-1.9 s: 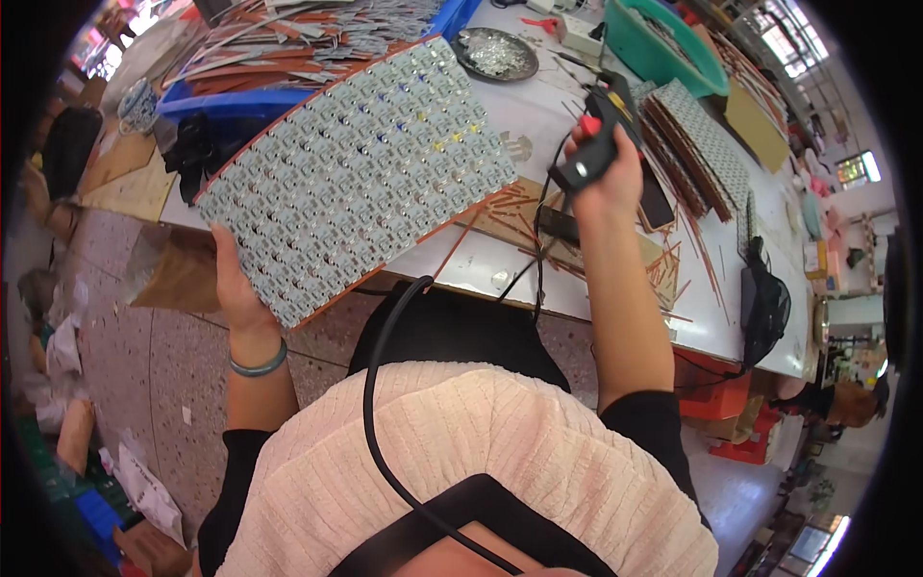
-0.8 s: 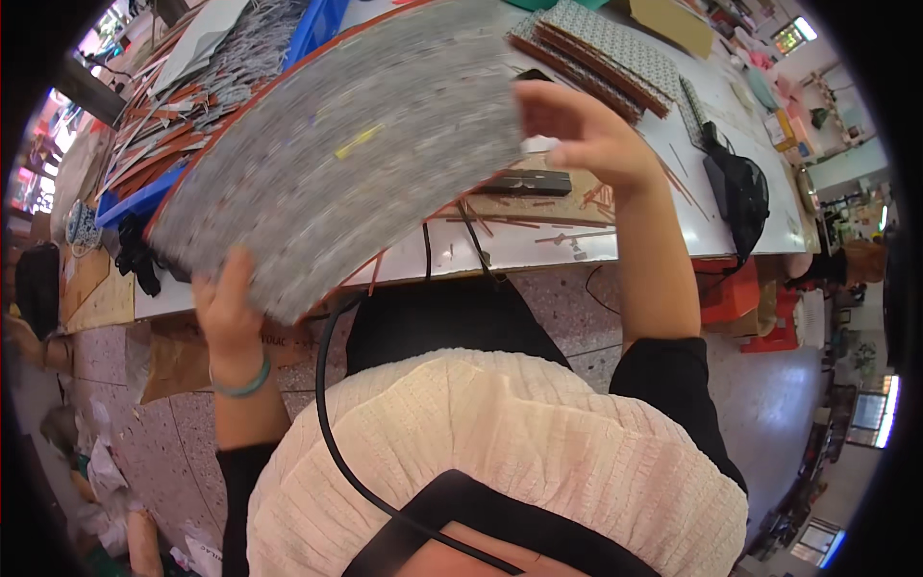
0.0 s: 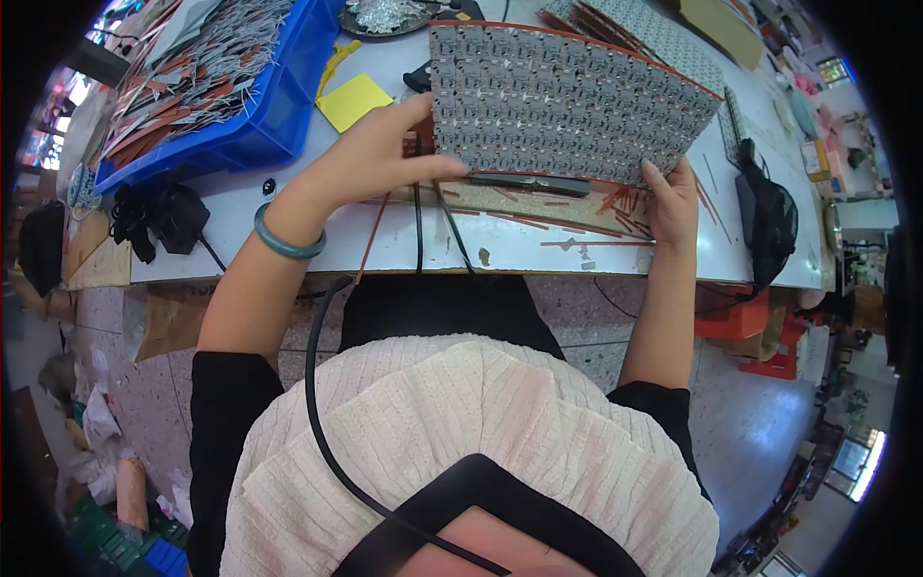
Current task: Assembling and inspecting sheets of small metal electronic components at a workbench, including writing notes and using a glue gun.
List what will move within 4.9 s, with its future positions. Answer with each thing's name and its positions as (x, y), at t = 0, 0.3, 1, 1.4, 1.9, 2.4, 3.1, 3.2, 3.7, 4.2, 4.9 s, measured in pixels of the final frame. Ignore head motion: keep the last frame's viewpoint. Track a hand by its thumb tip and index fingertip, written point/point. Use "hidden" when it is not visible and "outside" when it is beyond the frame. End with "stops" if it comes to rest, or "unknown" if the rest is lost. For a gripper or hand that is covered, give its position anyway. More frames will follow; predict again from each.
silver circuit board panel: (565, 104) (590, 114) (575, 108) (545, 85) (507, 99) (496, 128) (503, 56) (510, 55) (506, 27) (476, 29) (611, 34)
left hand: (462, 168)/(442, 142) (473, 153)/(459, 141) (471, 129)/(471, 120) (438, 101)/(445, 81) (415, 124)/(416, 90) (395, 153)/(407, 101) (386, 78)/(388, 55) (379, 83)/(384, 58) (372, 69)/(390, 51) (400, 67)/(406, 40) (461, 144)/(465, 88)
right hand: (646, 166)/(653, 138) (652, 184)/(665, 156) (646, 168)/(648, 149) (622, 155)/(630, 135) (590, 163)/(599, 147) (586, 172)/(594, 147) (592, 163)/(596, 148) (587, 141)/(583, 135) (701, 162)/(692, 160) (500, 134)/(488, 136) (629, 87)/(641, 69)

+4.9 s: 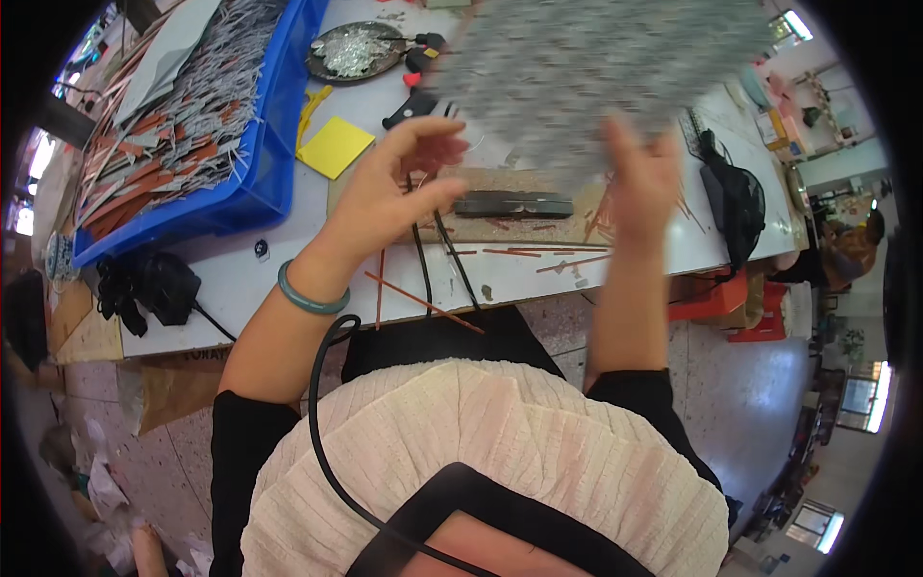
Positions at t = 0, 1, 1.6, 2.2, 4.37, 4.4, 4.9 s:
silver circuit board panel: (594, 69) (564, 147) (569, 146) (555, 140) (480, 138) (481, 138) (491, 184)
left hand: (462, 190)/(458, 132) (463, 187)/(450, 188) (475, 195)/(473, 185) (478, 167)/(470, 162) (409, 160)/(404, 127) (408, 161)/(402, 127) (413, 200)/(418, 173)
right hand: (614, 121)/(622, 100) (641, 199)/(657, 152) (634, 193)/(650, 163) (626, 169)/(632, 144) (557, 171)/(560, 159) (558, 172)/(561, 159) (579, 227)/(582, 184)

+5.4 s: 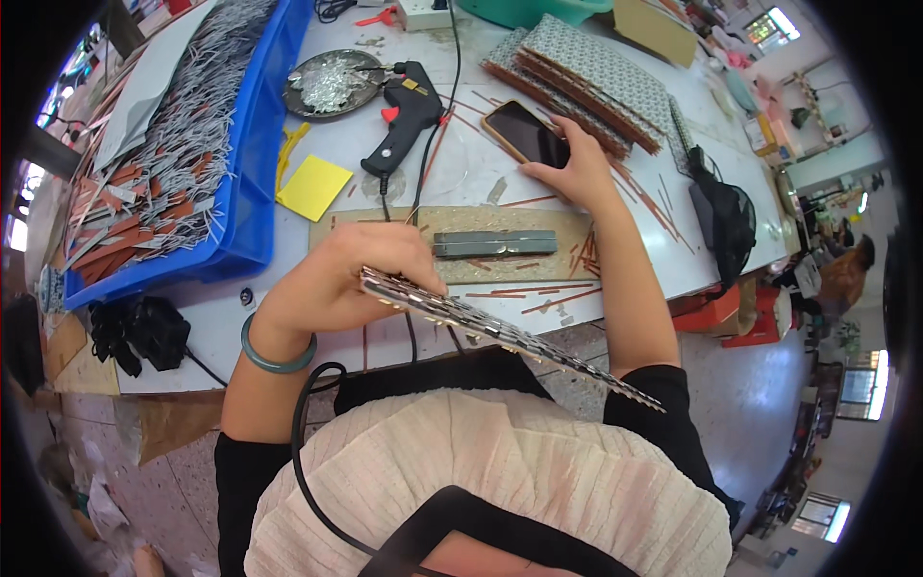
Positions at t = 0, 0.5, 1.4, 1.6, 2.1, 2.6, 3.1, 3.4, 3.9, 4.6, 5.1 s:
silver circuit board panel: (505, 335) (515, 313) (481, 143) (495, 155) (513, 174) (490, 151) (467, 145) (497, 159) (455, 145) (452, 148) (481, 177)
left hand: (422, 310)/(439, 288) (430, 306)/(425, 292) (385, 185)/(385, 148) (395, 181)/(407, 157) (408, 192)/(429, 172) (397, 186)/(405, 156) (385, 178)/(402, 153) (395, 181)/(422, 164) (379, 176)/(389, 149) (369, 174)/(383, 149) (397, 214)/(388, 174)
right hand: (529, 168)/(554, 122) (529, 172)/(556, 114) (486, 231)/(484, 228) (483, 245)/(485, 238) (469, 258)/(475, 224) (416, 265)/(417, 232) (393, 280)/(393, 249) (392, 272)/(396, 244) (388, 273)/(388, 263) (457, 289)/(437, 260) (564, 219)/(570, 187)

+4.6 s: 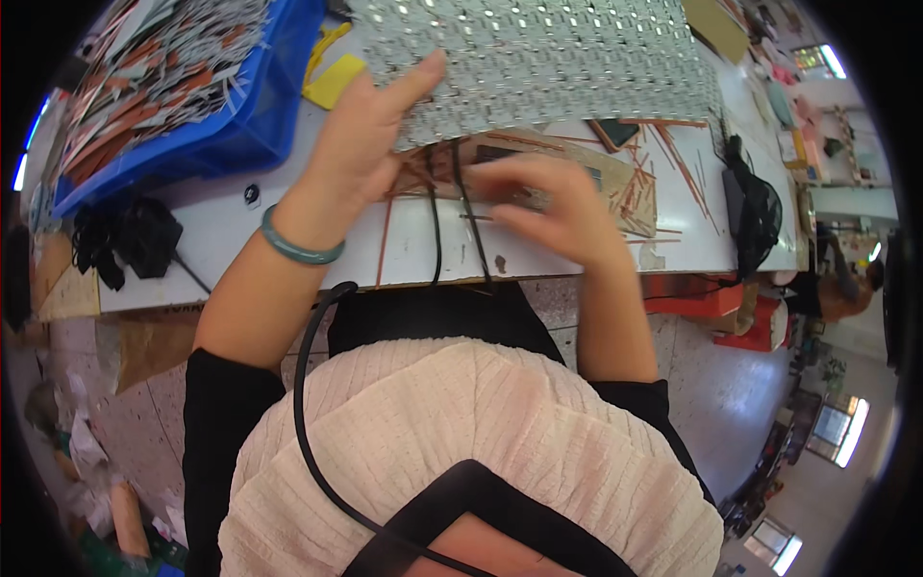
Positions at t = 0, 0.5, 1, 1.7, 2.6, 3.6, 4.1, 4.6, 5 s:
silver circuit board panel: (534, 58) (546, 102) (528, 99) (521, 98) (568, 89) (572, 78) (509, 80) (508, 95) (510, 80)
left hand: (438, 60)/(453, 45) (453, 116)/(446, 77) (432, 128)/(436, 70) (431, 122)/(420, 69) (440, 95)/(449, 71) (452, 88)/(453, 48) (402, 96)/(402, 56) (410, 119)/(403, 79) (413, 106)/(403, 75)
right hand: (499, 211)/(483, 175) (619, 167)/(628, 138) (616, 163)/(624, 136) (610, 174)/(616, 152) (642, 162)/(633, 166) (690, 174)/(676, 172) (605, 174)/(610, 172) (606, 178)/(622, 171) (604, 165)/(618, 149)

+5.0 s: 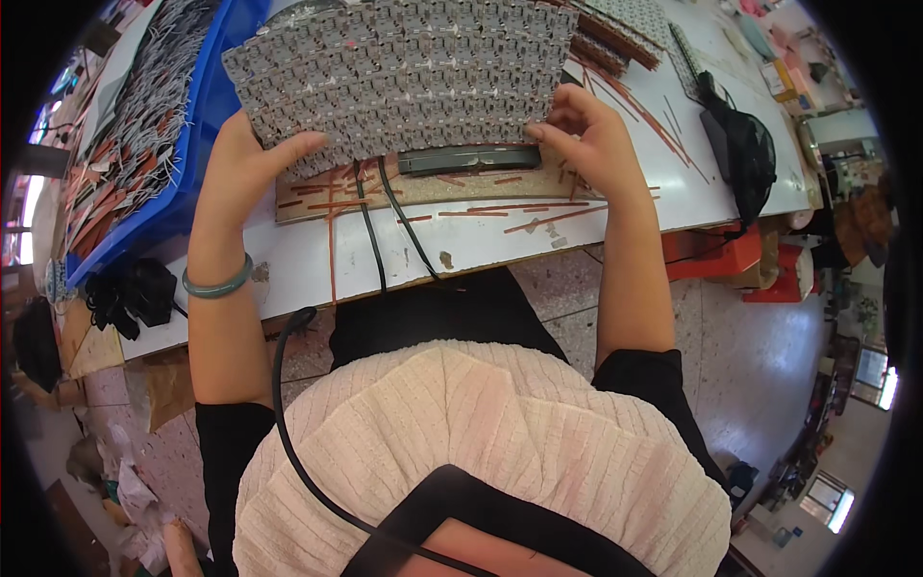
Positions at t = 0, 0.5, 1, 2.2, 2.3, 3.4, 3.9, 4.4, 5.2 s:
silver circuit board panel: (404, 81) (434, 240) (332, 36) (422, 25) (418, 29) (413, 87) (445, 69) (414, 78) (446, 83)
left hand: (318, 138)/(308, 112) (319, 219)/(318, 207) (264, 91)/(255, 63) (292, 92)/(310, 62) (296, 95)/(316, 65) (307, 43)/(354, 35) (308, 31)/(362, 31) (330, 34)/(397, 34) (333, 40)/(375, 57)
right hand: (536, 131)/(549, 110) (551, 174)/(549, 159) (533, 159)/(530, 142) (621, 23)/(489, 0) (620, 24)/outside (476, 39)/(464, 22) (480, 31)/(460, 15) (463, 43)/(453, 31) (461, 45)/(437, 34)

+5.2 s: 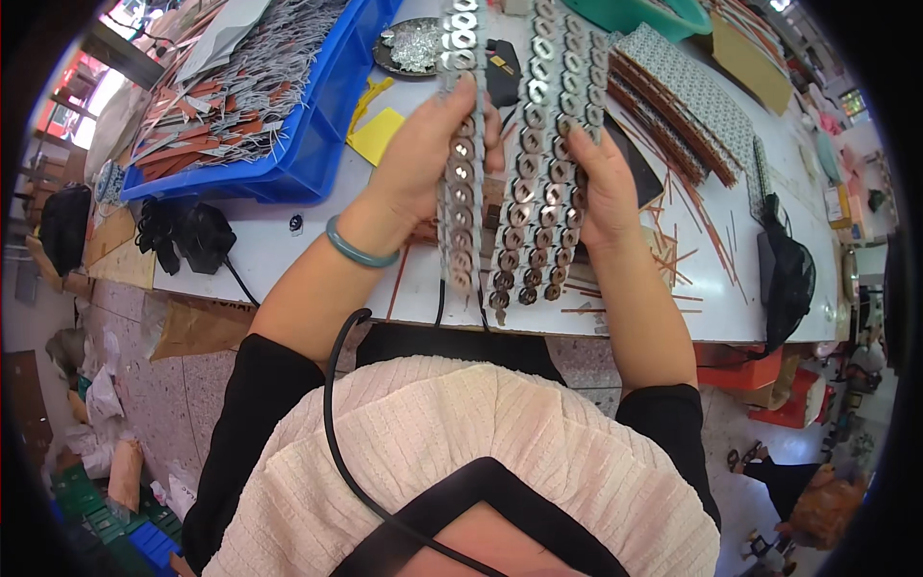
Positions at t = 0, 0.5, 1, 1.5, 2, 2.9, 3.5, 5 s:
silver circuit board panel: (551, 159) (522, 182) (524, 164) (516, 194) (507, 184) (591, 202) (543, 262) (544, 287)
left hand: (464, 82)/(497, 113) (508, 120)/(524, 121) (519, 125)/(533, 125) (533, 153)/(548, 145) (510, 119)/(534, 129) (499, 312)/(524, 285) (432, 279)/(428, 240) (477, 274)/(482, 232)
right hand: (575, 129)/(555, 108) (574, 123)/(532, 116) (577, 129)/(540, 115) (584, 119)/(546, 149) (533, 143)/(529, 122) (608, 317)/(611, 250) (622, 319)/(607, 274) (620, 323)/(624, 292)

